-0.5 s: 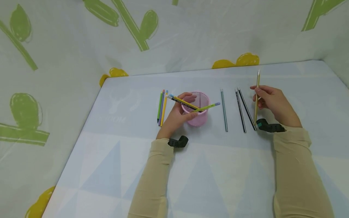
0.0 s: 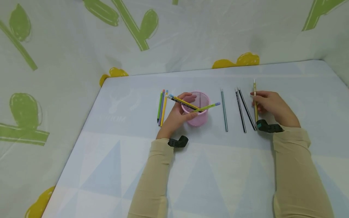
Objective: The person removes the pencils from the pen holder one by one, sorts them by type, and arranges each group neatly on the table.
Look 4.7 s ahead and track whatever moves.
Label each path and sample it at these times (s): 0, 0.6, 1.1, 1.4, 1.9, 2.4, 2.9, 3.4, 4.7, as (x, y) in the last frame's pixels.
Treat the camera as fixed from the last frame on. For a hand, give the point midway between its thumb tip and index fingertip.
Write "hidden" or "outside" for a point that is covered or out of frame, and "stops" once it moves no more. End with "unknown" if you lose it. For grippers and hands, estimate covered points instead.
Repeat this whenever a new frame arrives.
right hand: (252, 95) (251, 99) (249, 99) (249, 95) (242, 90) (226, 95) (214, 99) (208, 101) (197, 105)

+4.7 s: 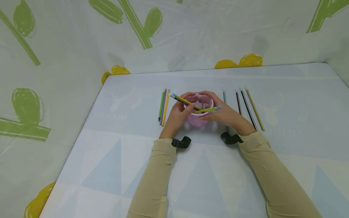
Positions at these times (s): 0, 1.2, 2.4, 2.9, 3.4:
yellow pencil with blue eraser: (189, 104) (187, 102) (148, 92) (145, 97) (150, 98)
left hand: (194, 99) (185, 96) (142, 81) (143, 87) (147, 93)

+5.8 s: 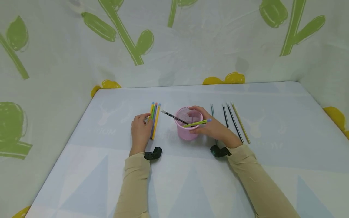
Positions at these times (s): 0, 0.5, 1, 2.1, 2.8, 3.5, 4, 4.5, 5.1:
black pencil with white eraser: (178, 119) (178, 119) (178, 119) (178, 119) (178, 119) (179, 124) (187, 115) (206, 101) (242, 86)
left hand: (149, 117) (155, 111) (174, 117) (183, 117) stops
right hand: (189, 120) (188, 119) (188, 119) (186, 119) (181, 120) (180, 127) (185, 119) (202, 101) (238, 85)

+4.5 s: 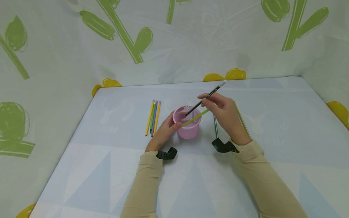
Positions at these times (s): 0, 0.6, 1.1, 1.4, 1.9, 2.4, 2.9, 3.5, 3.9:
black pencil with white eraser: (205, 99) (242, 83) (245, 94) (246, 103) (248, 112) (247, 118) stops
right hand: (201, 99) (238, 81) (243, 86) (243, 93) (246, 104) (244, 107) (240, 100) (218, 103) (200, 111)

